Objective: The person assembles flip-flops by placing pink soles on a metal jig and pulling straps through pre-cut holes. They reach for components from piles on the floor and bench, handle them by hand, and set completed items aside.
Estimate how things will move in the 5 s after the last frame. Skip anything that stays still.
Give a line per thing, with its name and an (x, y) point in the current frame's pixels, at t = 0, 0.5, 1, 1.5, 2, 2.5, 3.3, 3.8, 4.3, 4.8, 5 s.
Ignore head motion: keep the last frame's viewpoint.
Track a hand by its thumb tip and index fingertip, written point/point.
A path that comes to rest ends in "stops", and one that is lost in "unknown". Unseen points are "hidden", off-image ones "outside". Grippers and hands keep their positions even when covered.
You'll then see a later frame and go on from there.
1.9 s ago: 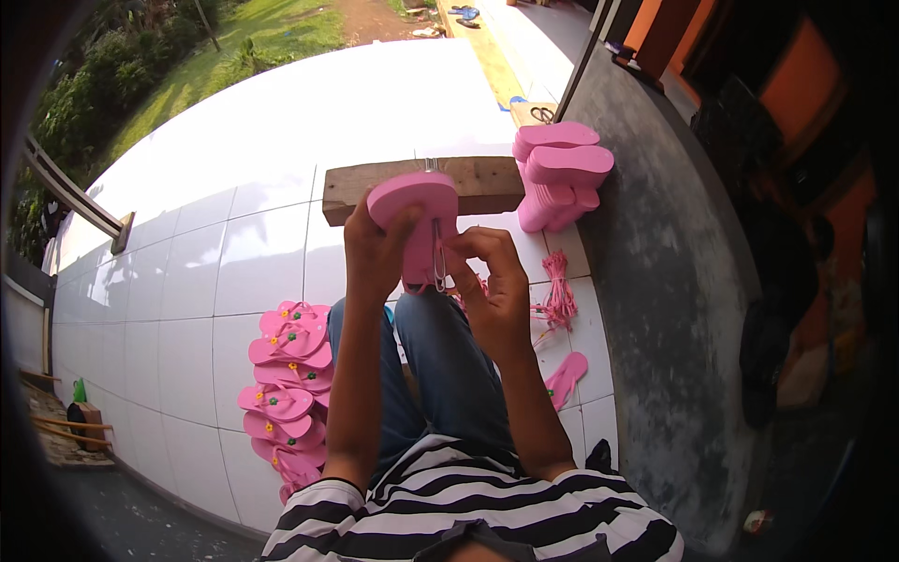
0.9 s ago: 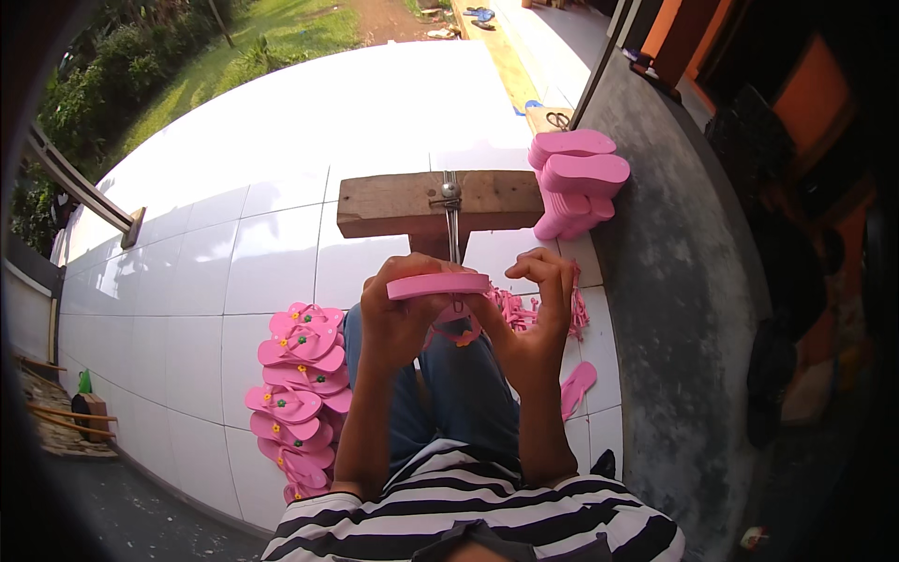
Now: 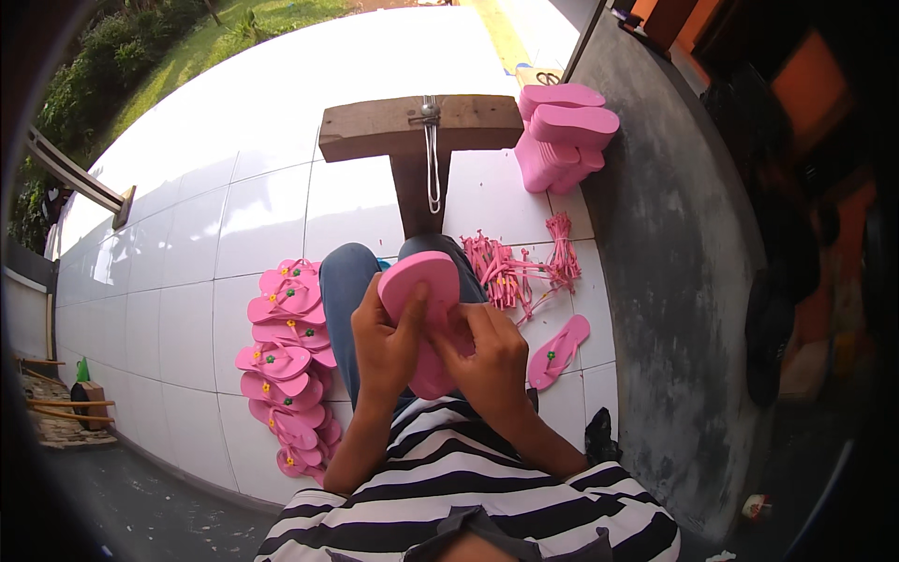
pink flip-flop with yellow flower: (426, 320) (406, 361) (468, 316) (493, 269) (496, 234) (537, 249) (303, 312) (280, 350) (270, 335) stops
pink flip-flop with green flower: (558, 351) (558, 351) (558, 351) (560, 347) (577, 292) (526, 285) (341, 305) (290, 339) (288, 318) stops
left hand: (424, 286)/(418, 278) (399, 297)/(397, 292) (408, 323)/(406, 299) (486, 330)/(487, 298) (482, 258)/(497, 251) (498, 283)/(508, 275) (340, 362)/(336, 345) (293, 354)/(300, 350) (339, 263)/(341, 246) (360, 272)/(358, 264) (342, 277)/(339, 269)
right hand: (436, 331)/(456, 317) (435, 376)/(448, 373) (523, 310)/(523, 300) (526, 365)/(570, 362) (549, 357)/(606, 332) (502, 349)/(554, 305) (446, 357)/(468, 313) (459, 335)/(458, 327) (470, 327)/(469, 319) (574, 219)/(571, 222) (576, 140)/(580, 143)

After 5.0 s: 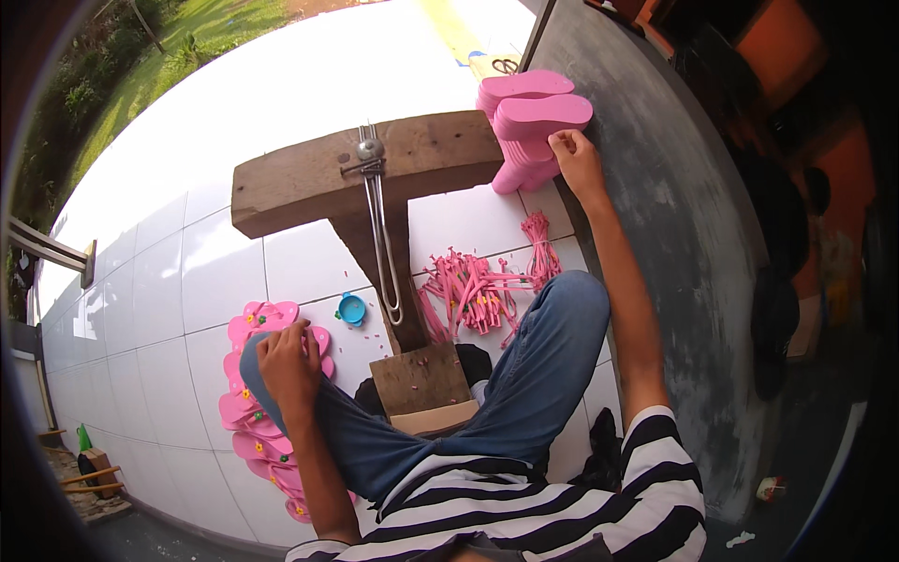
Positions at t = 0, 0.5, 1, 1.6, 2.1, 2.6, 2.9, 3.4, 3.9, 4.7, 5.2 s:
pink foam sole: (525, 83) (534, 85) (523, 84) (566, 73) (411, 416) (380, 408) (377, 373) (353, 322) (353, 214) (356, 215) (351, 205)
left hand: (309, 332)/(304, 324) (305, 336)/(301, 331) (300, 341)/(296, 339) (325, 333)/(326, 327) (397, 411)/(382, 340) (405, 381)/(370, 367) (414, 352)/(373, 336) (413, 336)/(361, 309) (375, 193)/(306, 148) unknown
right hand: (551, 136)/(555, 138) (492, 101)/(505, 77) (494, 102)/(500, 87) (571, 122)/(577, 93) (450, 476)/(434, 477) (421, 372)/(426, 357) (430, 341)/(436, 319) (433, 324)/(446, 289) (407, 201)/(446, 202) (392, 217)/(409, 233) (536, 250)/(544, 248)

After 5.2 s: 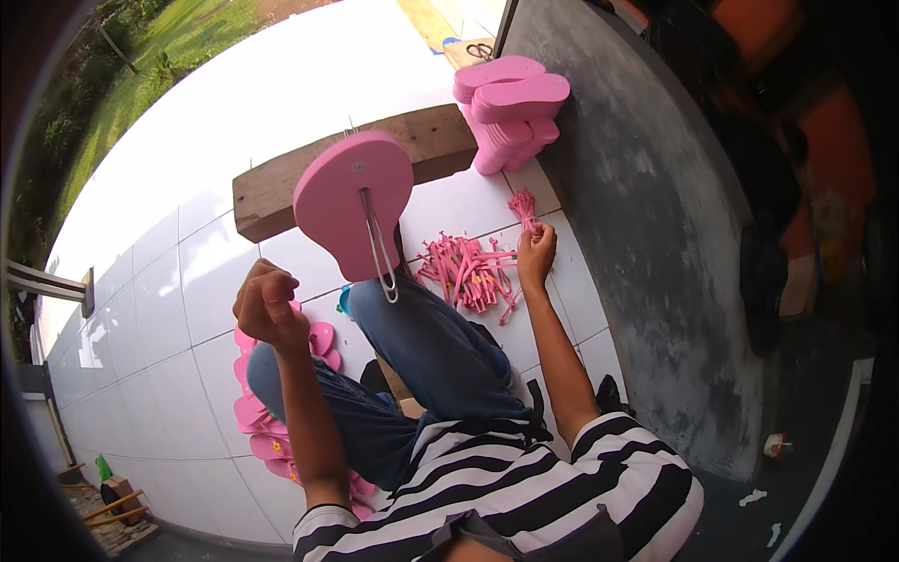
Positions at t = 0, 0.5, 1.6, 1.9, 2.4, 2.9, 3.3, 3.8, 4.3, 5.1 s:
pink foam sole: (354, 200) (354, 200) (354, 200) (354, 200) (354, 200) (354, 200) (354, 200) (354, 200) (363, 146) (377, 138)
pink foam sole: (521, 90) (532, 87) (534, 92) (530, 94) (465, 359) (403, 331) (395, 292) (370, 207) (367, 221) (395, 213)
left hand: (266, 280)/(289, 284) (295, 233)/(309, 246) (394, 294)/(399, 313) (415, 322)/(413, 326) (453, 381)/(449, 363) (417, 341)/(392, 332) (403, 309)/(369, 296) (372, 194)/(330, 197) (359, 172)/(343, 138) (357, 173)/(330, 150)
right hand: (528, 228)/(535, 225) (495, 108)/(509, 81) (526, 96)/(535, 104) (522, 158)/(524, 136) (484, 330)/(484, 303) (450, 331)/(457, 310) (443, 301)/(451, 270) (411, 200)/(447, 154) (401, 212)/(403, 192) (502, 314)/(514, 321)

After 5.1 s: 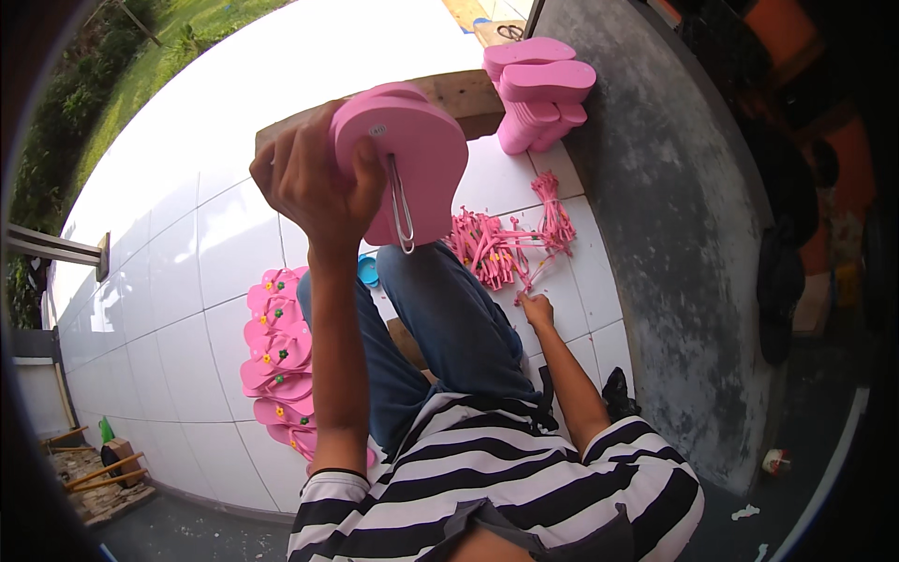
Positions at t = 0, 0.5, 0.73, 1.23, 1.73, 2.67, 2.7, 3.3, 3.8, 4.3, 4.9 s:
pink foam sole: (393, 96) (391, 93) (391, 90) (390, 90) (402, 81) (334, 143) stops
pink strap with yellow flower: hidden hidden (567, 241) (564, 242) (575, 259) (653, 236) (654, 236) (637, 207) (625, 213) (560, 266) (516, 268)
pink strap with green flower: hidden hidden hidden hidden (538, 281) (556, 246) (556, 245) (540, 324) (513, 315) (542, 296) (517, 284)
pink strap with green flower: hidden hidden hidden hidden hidden (571, 267) (572, 270) (550, 257) stops
left hand: (372, 129)/(347, 108) (357, 129)/(341, 111) (358, 127)/(343, 109) (357, 131)/(343, 110) (363, 124)/(350, 105) (555, 294)/(562, 272) (561, 294)/(571, 273) (551, 347)/(554, 335) (512, 292)/(522, 246) (574, 296)/(569, 220) (523, 208)/(536, 232)
right hand: (517, 293)/(529, 302) (514, 285)/(523, 291) (560, 250)/(573, 244) (547, 257)/(554, 249) (552, 267)/(564, 268) (643, 236)/(634, 234) (646, 237)/(637, 234) (618, 204)/(614, 206) (633, 209)/(616, 212) (567, 286)/(547, 257) (509, 294)/(515, 264)

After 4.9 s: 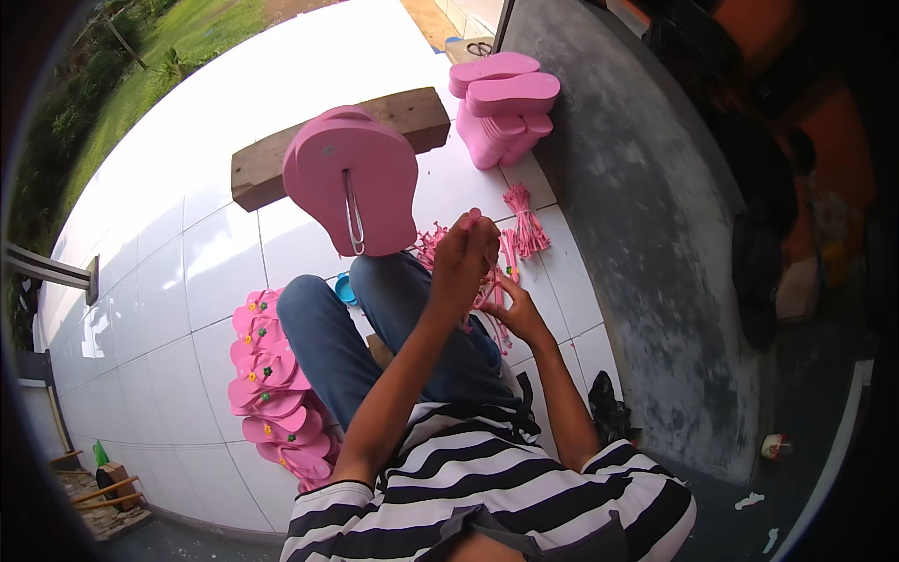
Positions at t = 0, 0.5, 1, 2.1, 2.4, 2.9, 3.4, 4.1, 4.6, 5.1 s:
pink strap with yellow flower: (478, 274) (438, 272) (361, 354) (411, 367) (411, 366) (419, 362) stops
pink strap with green flower: (485, 292) (471, 289) (370, 343) (420, 368) (419, 366) (429, 362) (429, 358) stops
left hand: (480, 217)/(496, 239) (439, 244)/(444, 247) (304, 342)/(328, 342) (423, 373)/(426, 376) (423, 372)/(427, 376) (432, 368)/(433, 372) (431, 365)/(434, 367) (430, 365)/(434, 364) (429, 368)/(432, 362) (430, 364)/(429, 353)
right hand: (480, 303)/(485, 274) (499, 299)/(502, 308) (528, 251)/(540, 240) (362, 309)/(357, 292) (364, 306)/(360, 292) (367, 294)/(352, 285) (431, 262)/(393, 211) (394, 237)/(364, 198) (389, 239)/(369, 196) (498, 203)/(491, 173)

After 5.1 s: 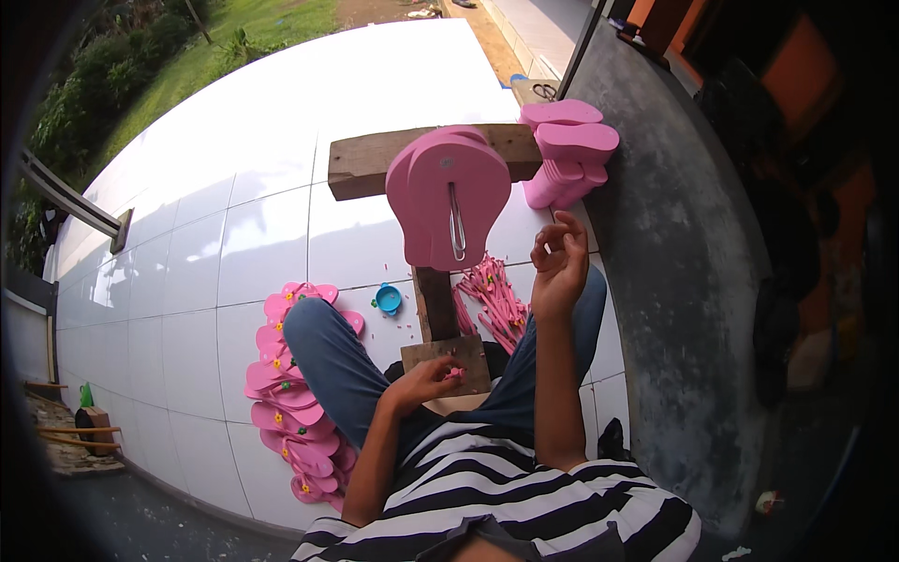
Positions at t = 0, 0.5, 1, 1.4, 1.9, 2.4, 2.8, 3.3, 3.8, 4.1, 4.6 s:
pink strap with yellow flower: (455, 372) (439, 363) (434, 346) (452, 352) (380, 355) (471, 340) (456, 394) (456, 394) (456, 394) (456, 394) hidden
pink strap with green flower: (461, 372) (446, 356) (438, 331) (458, 342) (606, 322) (545, 301) (490, 288) (475, 271) (486, 249) (537, 256) (554, 249)
left hand: (464, 382)/(463, 373) (444, 362)/(445, 353) (438, 346)/(438, 331) (445, 362)/(448, 358) (369, 367)/(370, 360) (475, 351)/(471, 345) (443, 296)/(443, 280) (427, 165)/(432, 128) (441, 167)/(432, 148) (450, 179)/(435, 151) (454, 174)/(440, 148)
right hand: (562, 240)/(560, 211) (445, 303)/(451, 284) (442, 347)/(438, 330) (468, 349)/(465, 349) (601, 284)/(585, 295) (549, 259)/(526, 256) (482, 264)/(481, 244) (471, 270)/(475, 263) (465, 237)/(472, 236) (482, 250)/(481, 243) (483, 246)/(480, 236)

